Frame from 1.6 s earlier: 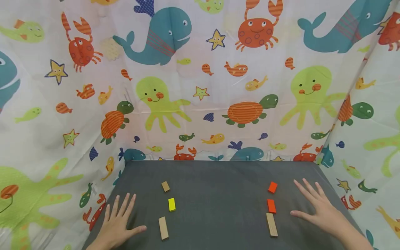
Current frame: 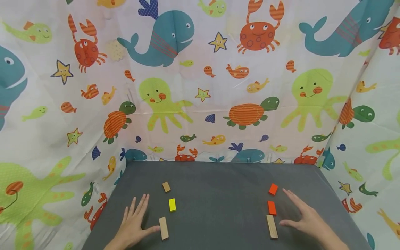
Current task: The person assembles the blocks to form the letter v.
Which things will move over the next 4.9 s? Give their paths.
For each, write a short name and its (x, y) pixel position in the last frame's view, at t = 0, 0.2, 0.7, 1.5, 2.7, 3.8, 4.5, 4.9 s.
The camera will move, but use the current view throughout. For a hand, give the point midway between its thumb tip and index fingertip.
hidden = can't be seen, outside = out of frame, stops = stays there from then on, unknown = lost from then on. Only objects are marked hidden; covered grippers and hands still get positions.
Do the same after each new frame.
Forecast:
long plain wooden block: (164, 228) (164, 228) (164, 228) (164, 228) (165, 228) (164, 230) (170, 223) (174, 221)
right hand: (280, 204) (279, 207) (276, 212) (272, 221) (270, 226) stops

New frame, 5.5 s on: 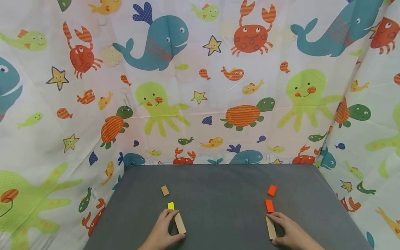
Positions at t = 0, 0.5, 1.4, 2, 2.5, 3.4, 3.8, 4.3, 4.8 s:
long plain wooden block: (180, 223) (185, 220) (198, 219) (207, 220) stops
long plain wooden block: (271, 228) (271, 228) (271, 228) (271, 228) (270, 227) (260, 219) (255, 215) (248, 214) (237, 214)
left hand: (185, 220) (189, 218) (203, 217) (211, 218) stops
right hand: (268, 228) (268, 228) (269, 227) (268, 227) (267, 226) (258, 219) (253, 214) (247, 213) (236, 212)

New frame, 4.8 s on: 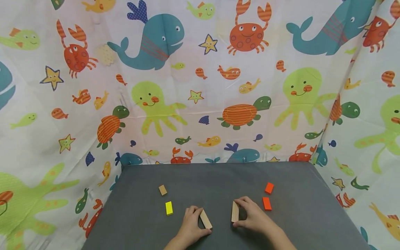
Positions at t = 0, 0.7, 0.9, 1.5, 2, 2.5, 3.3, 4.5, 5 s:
long plain wooden block: (235, 212) (225, 214) (222, 214) (217, 217) stops
red-orange block: (267, 203) (267, 203) (267, 203) (267, 203) (267, 203) (267, 203) (267, 203) (247, 197) (239, 195)
left hand: (209, 218) (209, 218) (210, 218) (210, 219) (211, 216) (217, 226) (221, 235) stops
right hand: (234, 211) (224, 214) (221, 213) (216, 217) (216, 217) (217, 216) (255, 198) (246, 196) (238, 194)

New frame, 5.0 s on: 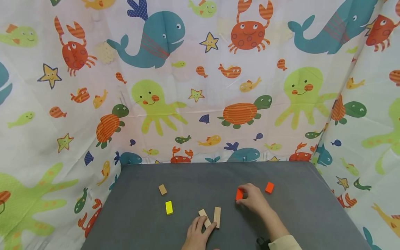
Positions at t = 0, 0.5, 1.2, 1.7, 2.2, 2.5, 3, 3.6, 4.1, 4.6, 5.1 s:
red-orange block: (239, 194) (228, 195) (218, 199) stops
right hand: (238, 194) (227, 194) (217, 198) (218, 200) (219, 197) (222, 193) (238, 190) (255, 185) (267, 185) stops

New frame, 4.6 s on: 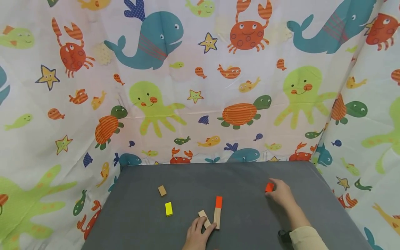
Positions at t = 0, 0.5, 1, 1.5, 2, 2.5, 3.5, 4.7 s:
red-orange block: (269, 187) (268, 188) (263, 185) (253, 182) (243, 183) (234, 185) (220, 191) (219, 191)
right hand: (268, 186) (268, 187) (262, 184) (252, 182) (243, 182) (234, 183) (220, 189) (218, 191)

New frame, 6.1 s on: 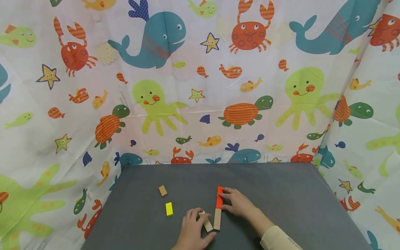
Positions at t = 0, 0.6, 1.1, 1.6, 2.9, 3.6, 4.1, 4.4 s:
yellow block: (169, 209) (169, 209) (171, 208) (171, 209) (182, 203) (192, 201) (197, 203) (199, 205)
left hand: (215, 222) (193, 202) (177, 204) (175, 207) (187, 202) (195, 200) (201, 202) (202, 204)

